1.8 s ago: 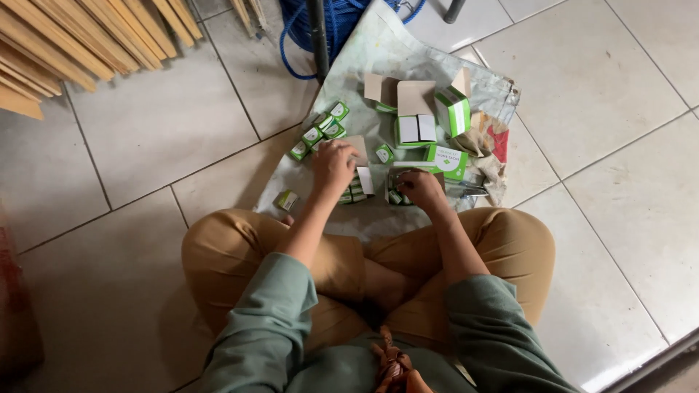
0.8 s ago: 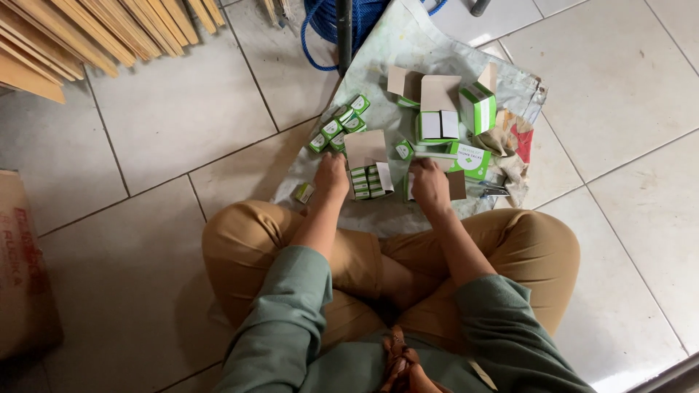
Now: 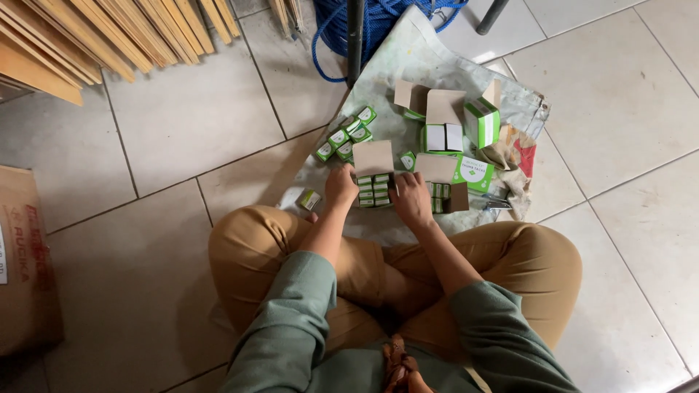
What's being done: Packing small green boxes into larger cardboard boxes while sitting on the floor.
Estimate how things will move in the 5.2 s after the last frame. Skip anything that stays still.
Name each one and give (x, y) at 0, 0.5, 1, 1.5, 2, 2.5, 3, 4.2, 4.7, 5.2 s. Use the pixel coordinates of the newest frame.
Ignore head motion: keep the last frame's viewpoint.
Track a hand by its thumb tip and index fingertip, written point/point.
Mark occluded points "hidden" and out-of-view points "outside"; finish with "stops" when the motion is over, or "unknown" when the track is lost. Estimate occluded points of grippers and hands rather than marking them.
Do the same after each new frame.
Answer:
left hand: (348, 185)/(352, 174) (353, 186)/(361, 182) (363, 190)/(368, 186) (363, 186)/(365, 186) (365, 186)/(367, 186) (363, 176)/(363, 173) (362, 175)/(364, 176) (372, 188)/(371, 190) (365, 186)/(369, 179) (367, 192)/(374, 180)
right hand: (392, 190)/(396, 180) (391, 192)/(382, 180) (390, 190)/(382, 182) (387, 192)/(382, 182) (384, 193)/(384, 185) (388, 199)/(390, 190) (392, 199)/(391, 187) (387, 200)/(388, 183) (386, 194)/(381, 185) (386, 195)/(382, 189)

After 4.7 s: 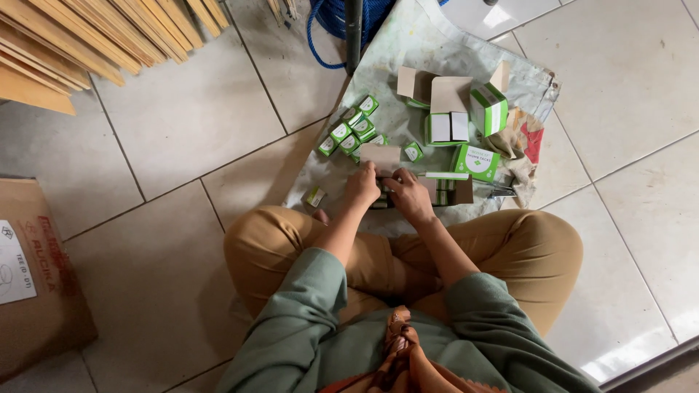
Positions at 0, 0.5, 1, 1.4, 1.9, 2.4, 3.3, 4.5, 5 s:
left hand: (370, 183)/(373, 175) (371, 189)/(379, 176) (399, 164)/(381, 188) (382, 203)/(395, 171) (379, 187)/(377, 177) (387, 187)/(381, 178) (379, 186)/(381, 172) (364, 176)/(363, 176) (370, 169)/(362, 165)

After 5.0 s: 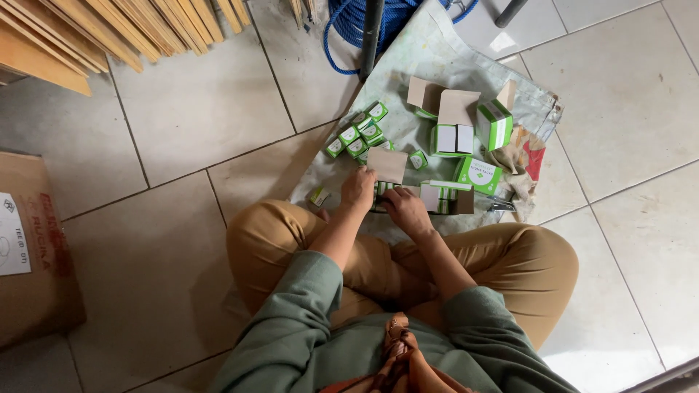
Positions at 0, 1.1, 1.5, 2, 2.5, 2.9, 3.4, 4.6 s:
left hand: (376, 172)/(368, 168) (376, 192)/(365, 185) (384, 184)/(383, 185) (383, 185)/(385, 185) (372, 184)/(376, 184) (373, 181)/(379, 184) (374, 183)/(376, 187) (372, 194)/(380, 190)
right hand: (384, 203)/(386, 198) (392, 195)/(393, 191) (388, 192)/(388, 188) (387, 192)/(387, 181) (387, 196)/(388, 188) stops

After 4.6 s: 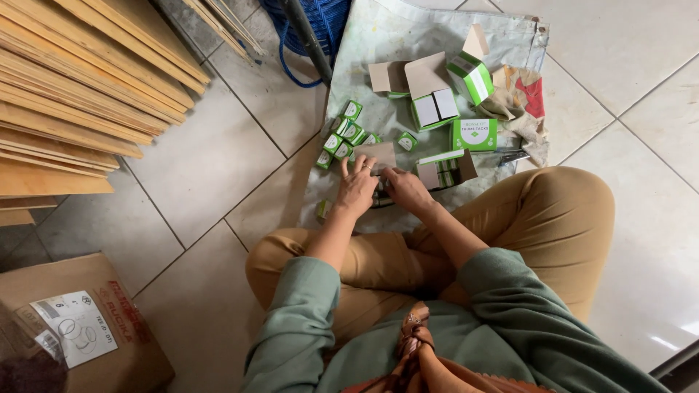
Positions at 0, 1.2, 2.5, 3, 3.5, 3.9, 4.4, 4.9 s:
small green thumbtack box: hidden (334, 161) (336, 189) stops
left hand: (366, 192)/(372, 186) (325, 161)/(324, 155) (368, 185)/(371, 183) (367, 187)/(376, 179) (374, 194)/(376, 180) (372, 194)/(376, 187) (367, 188)/(376, 184) (372, 193)/(376, 178)

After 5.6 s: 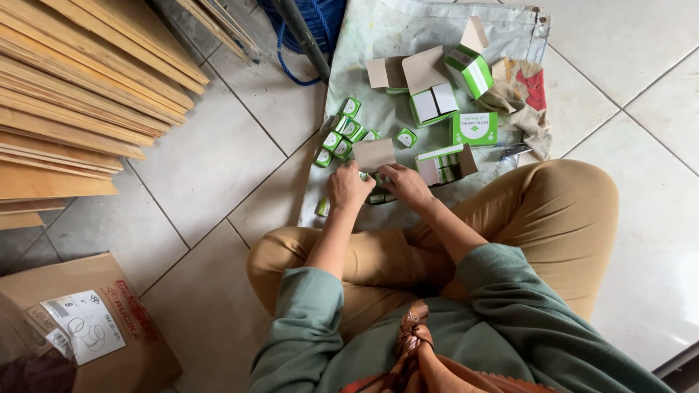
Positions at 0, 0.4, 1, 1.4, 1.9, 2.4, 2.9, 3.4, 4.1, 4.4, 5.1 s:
left hand: (367, 179)/(356, 174) (379, 181)/(365, 174) (374, 194)/(368, 179) (372, 191)/(366, 178) (360, 183)/(359, 181) (369, 179)/(369, 175) (367, 179)/(371, 177) (372, 183)/(376, 185) (366, 188)/(372, 193) (371, 190)/(375, 193) (379, 181)/(379, 186)
right hand: (382, 185)/(382, 177) (383, 183)/(382, 176) (382, 184)/(383, 176) (385, 184)/(383, 176) (383, 186)/(383, 177) (383, 186)/(383, 177) (387, 184)/(384, 177) (394, 199)/(393, 190) (386, 201)/(387, 193) (391, 197)/(391, 190) (392, 192)/(391, 184)

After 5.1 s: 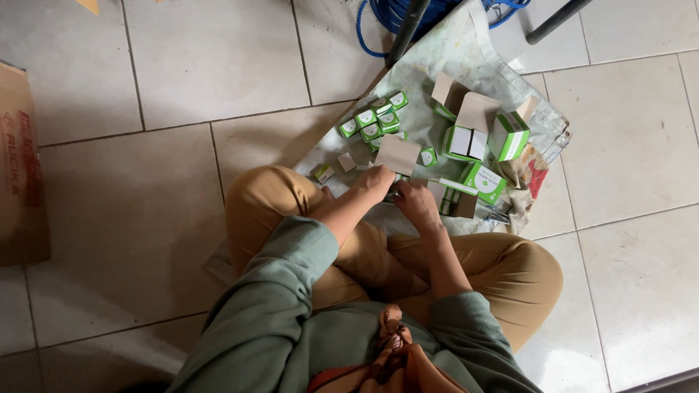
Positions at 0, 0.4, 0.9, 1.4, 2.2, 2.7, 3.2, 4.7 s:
left hand: (390, 180)/(384, 184) (392, 179)/(387, 185) (391, 195)/(390, 187) (388, 178)/(385, 183) (379, 162)/(386, 161) (354, 152)/(351, 140) (389, 198)/(390, 184) (385, 192)/(391, 176)
right hand: (395, 197)/(397, 189) (395, 197)/(400, 193) (418, 194)/(422, 193) (411, 194)/(414, 189) (394, 193)/(412, 187) (393, 195)/(412, 187) (395, 195)/(412, 187) (395, 196)/(410, 180)

